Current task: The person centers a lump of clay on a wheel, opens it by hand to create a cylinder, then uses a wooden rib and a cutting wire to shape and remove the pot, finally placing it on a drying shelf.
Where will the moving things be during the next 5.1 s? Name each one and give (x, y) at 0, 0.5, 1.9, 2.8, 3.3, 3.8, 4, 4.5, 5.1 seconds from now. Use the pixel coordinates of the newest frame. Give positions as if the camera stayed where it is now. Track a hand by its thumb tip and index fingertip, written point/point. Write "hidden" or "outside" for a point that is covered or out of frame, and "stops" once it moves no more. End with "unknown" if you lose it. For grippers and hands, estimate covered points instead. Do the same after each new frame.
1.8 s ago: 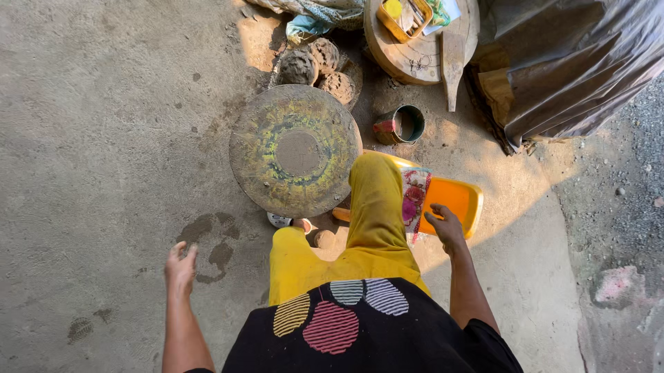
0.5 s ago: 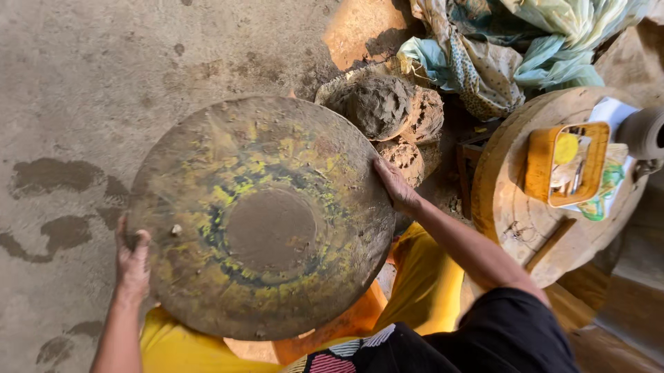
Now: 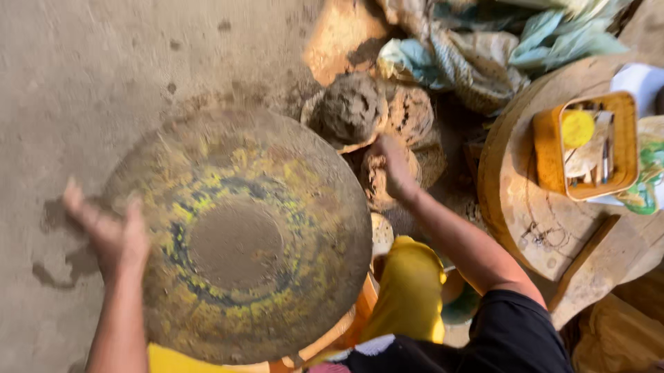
round pottery wheel: (237, 238) (237, 238) (237, 238) (237, 238) (237, 238) (237, 238) (271, 208) (263, 186) (266, 176)
large lump of wet clay: (352, 108) (354, 109) (250, 213) (248, 212) (203, 301) outside outside stops
left hand: (133, 200)/(78, 184) (348, 56)/(332, 68) (226, 237)/(202, 218) (145, 268)/(101, 276) (193, 269)/(173, 228) (163, 266)/(113, 243) (167, 265)/(148, 265) (226, 280)/(219, 279) (227, 286)/(231, 288)
right hand: (385, 142)/(376, 141) (397, 109)/(377, 111) (241, 200)/(255, 171) (331, 155)/(337, 139) (268, 189)/(258, 167) (243, 183)/(231, 156) (204, 204)/(196, 168) (184, 173)/(155, 136) (184, 196)/(160, 155)

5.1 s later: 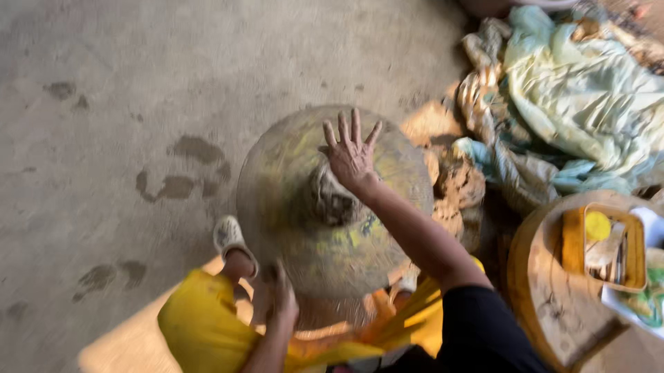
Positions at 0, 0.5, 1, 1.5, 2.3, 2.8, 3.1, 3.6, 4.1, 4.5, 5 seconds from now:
round pottery wheel: (335, 202) (332, 207) (333, 209) (332, 227) (335, 223) (332, 213) (334, 208) (330, 212) stops
large lump of wet clay: (336, 194) (336, 194) (336, 194) (336, 194) (336, 194) (336, 194) (336, 194) (333, 210) (331, 205) (334, 212) (326, 213)
left hand: (272, 268)/(263, 280) (249, 294)/(253, 286) (250, 305)/(256, 285) (258, 306)/(261, 283) (263, 308)/(268, 288) (258, 309)/(268, 291) (265, 266)/(255, 268) (245, 243)/(226, 243) (249, 222)/(223, 226) (263, 254)/(245, 263) (255, 250)/(248, 254)
right hand: (325, 160)/(329, 132) (319, 139)/(322, 104) (325, 155)/(333, 126) (320, 172)/(330, 146) (320, 173)/(330, 147) (319, 166)/(323, 135) (316, 174)/(327, 139) (335, 202)/(357, 170) (337, 195)/(351, 162) (346, 185)/(342, 154) (343, 191)/(349, 165)

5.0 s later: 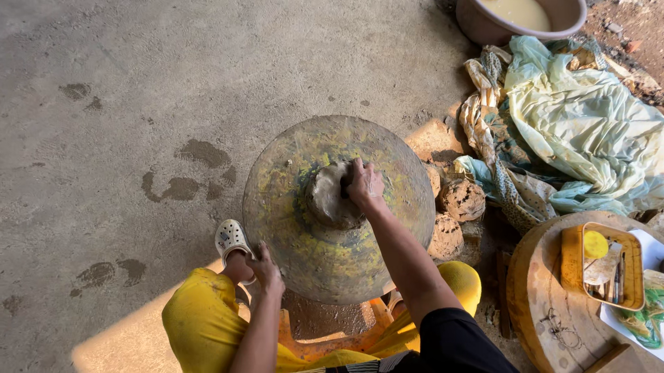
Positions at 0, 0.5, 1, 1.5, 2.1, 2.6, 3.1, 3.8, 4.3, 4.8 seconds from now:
left hand: (263, 242)/(256, 246) (259, 229)/(239, 241) (287, 263)/(284, 272) (278, 255)/(272, 263) (271, 251)/(264, 259) (282, 264)/(275, 271) (300, 278)/(292, 286) (296, 280)/(286, 286) (292, 275)/(281, 280) (280, 270)/(267, 275)
right hand: (350, 187)/(357, 162) (337, 185)/(371, 149) (348, 177)/(348, 158) (341, 189)/(356, 162) (337, 196)/(358, 160) (346, 190)/(345, 154) (349, 188)/(349, 167) (350, 183)/(347, 159) (344, 191)/(353, 157) (345, 194)/(337, 146)

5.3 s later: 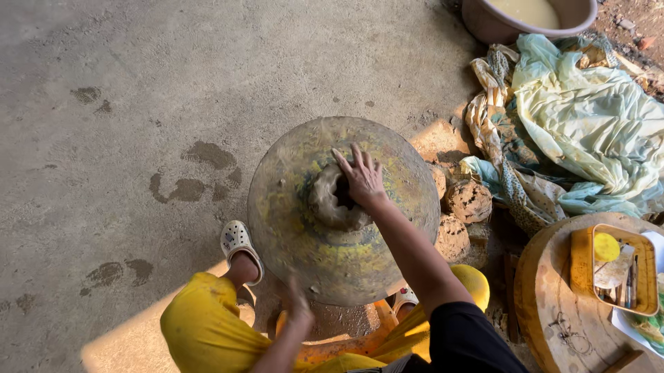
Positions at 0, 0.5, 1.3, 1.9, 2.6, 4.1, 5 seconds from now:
left hand: (264, 249)/(249, 253) (265, 239)/(244, 250) (263, 243)/(249, 242) (246, 214)/(231, 217) (266, 229)/(236, 244) (281, 250)/(258, 260) (247, 219)/(226, 226)
right hand: (351, 181)/(338, 148) (353, 176)/(341, 143) (352, 184)/(342, 147) (381, 179)/(376, 174) (373, 217)/(375, 208) stops

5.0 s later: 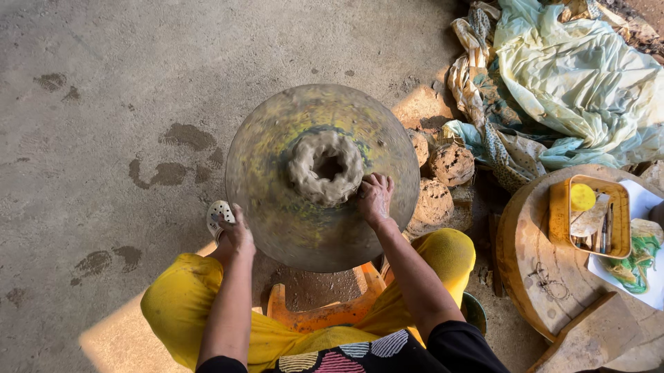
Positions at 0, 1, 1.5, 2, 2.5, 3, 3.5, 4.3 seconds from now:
round pottery wheel: (323, 178) (324, 174) (326, 176) (339, 162) stops
small scrap of clay: hidden hidden hidden (368, 193) (533, 213) (551, 263) (420, 203) hidden
left hand: (235, 203)/(217, 212) (296, 245)/(279, 253) (229, 202)/(211, 213) (258, 241)/(236, 245) (232, 255)/(217, 258) (228, 252)/(217, 253) (215, 256)/(212, 256) (214, 258)/(201, 250)
right hand: (358, 191)/(358, 183) (357, 198)/(355, 188) (359, 196)/(355, 187) (367, 207)/(364, 192) (514, 214)/(542, 205) (543, 265)/(565, 259) (425, 203)/(423, 189) (424, 311)/(413, 305)

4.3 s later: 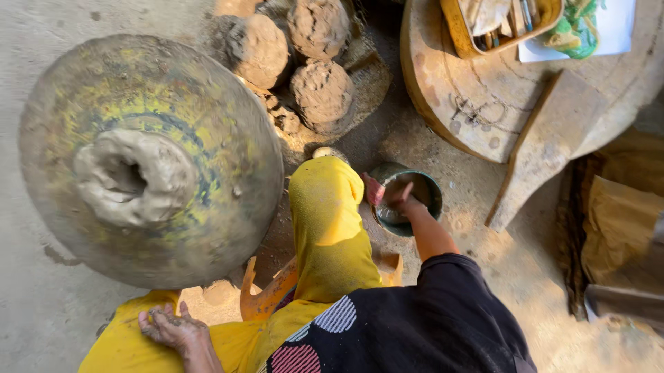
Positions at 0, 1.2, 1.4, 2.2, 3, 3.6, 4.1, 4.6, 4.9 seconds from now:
round pottery wheel: (150, 164) (175, 179) (171, 176) (165, 172) (167, 175) (161, 168) (173, 171) stops
large lump of wet clay: (135, 177) (133, 176) (143, 171) (164, 162) (166, 164) (164, 161) (168, 162) stops
left hand: (154, 313)/(140, 313) (126, 230)/(111, 239) (210, 252)/(216, 245) (282, 269)/(292, 258) (215, 263)/(220, 257) (163, 238)/(151, 257) (92, 217)/(80, 224) (304, 247)/(311, 242) (302, 246)/(308, 241)
right hand: (392, 208)/(382, 206) (175, 219)/(134, 202) (140, 163)/(89, 125) (168, 146)/(162, 114) (167, 141)/(157, 115) (168, 139)/(158, 112) (173, 138)/(162, 113) stops

